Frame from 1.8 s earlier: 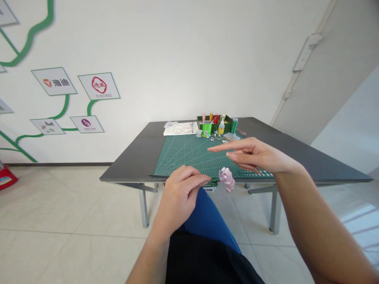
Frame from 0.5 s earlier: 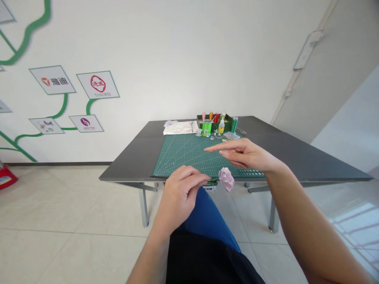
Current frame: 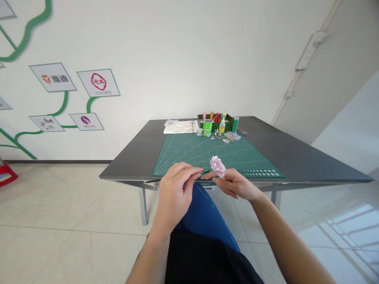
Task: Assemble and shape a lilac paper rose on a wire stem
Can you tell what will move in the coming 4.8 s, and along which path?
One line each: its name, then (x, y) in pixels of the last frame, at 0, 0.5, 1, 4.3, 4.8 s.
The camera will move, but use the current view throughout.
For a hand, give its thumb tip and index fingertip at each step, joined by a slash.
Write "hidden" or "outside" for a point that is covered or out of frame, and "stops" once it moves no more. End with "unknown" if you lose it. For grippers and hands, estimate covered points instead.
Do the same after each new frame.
lilac paper rose on a wire stem: (216, 167) (212, 163) (204, 159) (230, 185) (234, 186)
left hand: (198, 172)/(204, 173) (195, 170)/(205, 168) (188, 168)/(197, 167) (205, 184)/(215, 187) (209, 184)/(217, 189)
right hand: (213, 180)/(202, 182) (218, 199)/(203, 196) (234, 183)/(233, 181) (241, 164)/(214, 157) (232, 153)/(208, 147)

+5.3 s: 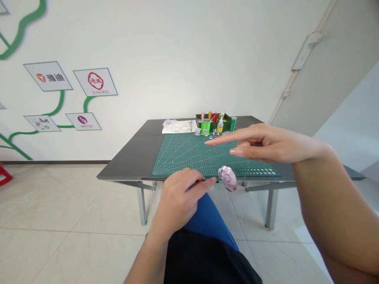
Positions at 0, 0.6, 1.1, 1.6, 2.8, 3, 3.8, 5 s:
lilac paper rose on a wire stem: (226, 178) (202, 157) (223, 176) (207, 159) (199, 154) (207, 156) (202, 153) (205, 156)
thin green thread: hidden (206, 190) hidden hidden (206, 176) (206, 186) (203, 186) (203, 187)
left hand: (204, 181)/(216, 181) (182, 168)/(195, 163) (198, 178)/(213, 180) (193, 170)/(197, 165) (187, 166)/(191, 162) (193, 167)/(197, 164) (191, 164)/(194, 162) (190, 163)/(199, 162)
right hand: (231, 156)/(206, 147) (240, 213)/(201, 181) (244, 150)/(217, 133) (212, 185)/(200, 178) (242, 193)/(243, 192) (224, 189)/(223, 182) (213, 186)/(200, 183) (216, 191)/(201, 187)

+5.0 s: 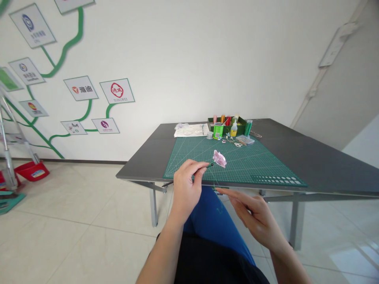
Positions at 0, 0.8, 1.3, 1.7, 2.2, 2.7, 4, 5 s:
lilac paper rose on a wire stem: (218, 159) (218, 160) (220, 161) (221, 162) (222, 162) (223, 161) (223, 166) (225, 175)
thin green thread: (216, 192) (215, 192) (217, 191) (218, 192) (218, 193) (219, 193) (221, 198) hidden
left hand: (203, 166)/(212, 166) (203, 167)/(212, 166) (204, 167)/(213, 167) (205, 167)/(213, 167) (206, 168)/(213, 168) (207, 168)/(214, 168) (207, 170)/(212, 172) (209, 176)/(215, 179)
right hand: (230, 196)/(214, 191) (231, 197)/(215, 190) (233, 199)/(216, 190) (234, 202)/(215, 192) (236, 204)/(216, 193) (237, 205)/(216, 193) (241, 203)/(219, 196) (255, 203)/(228, 195)

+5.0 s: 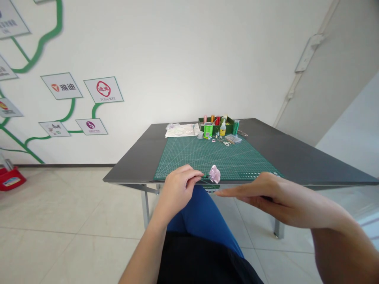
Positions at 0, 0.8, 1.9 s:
lilac paper rose on a wire stem: (213, 174) (224, 187) (222, 179)
left hand: (198, 176)/(204, 178) (205, 184)/(213, 189) (203, 179)/(206, 184)
right hand: (239, 200)/(215, 193) (230, 170)/(208, 167) (216, 185)/(211, 193)

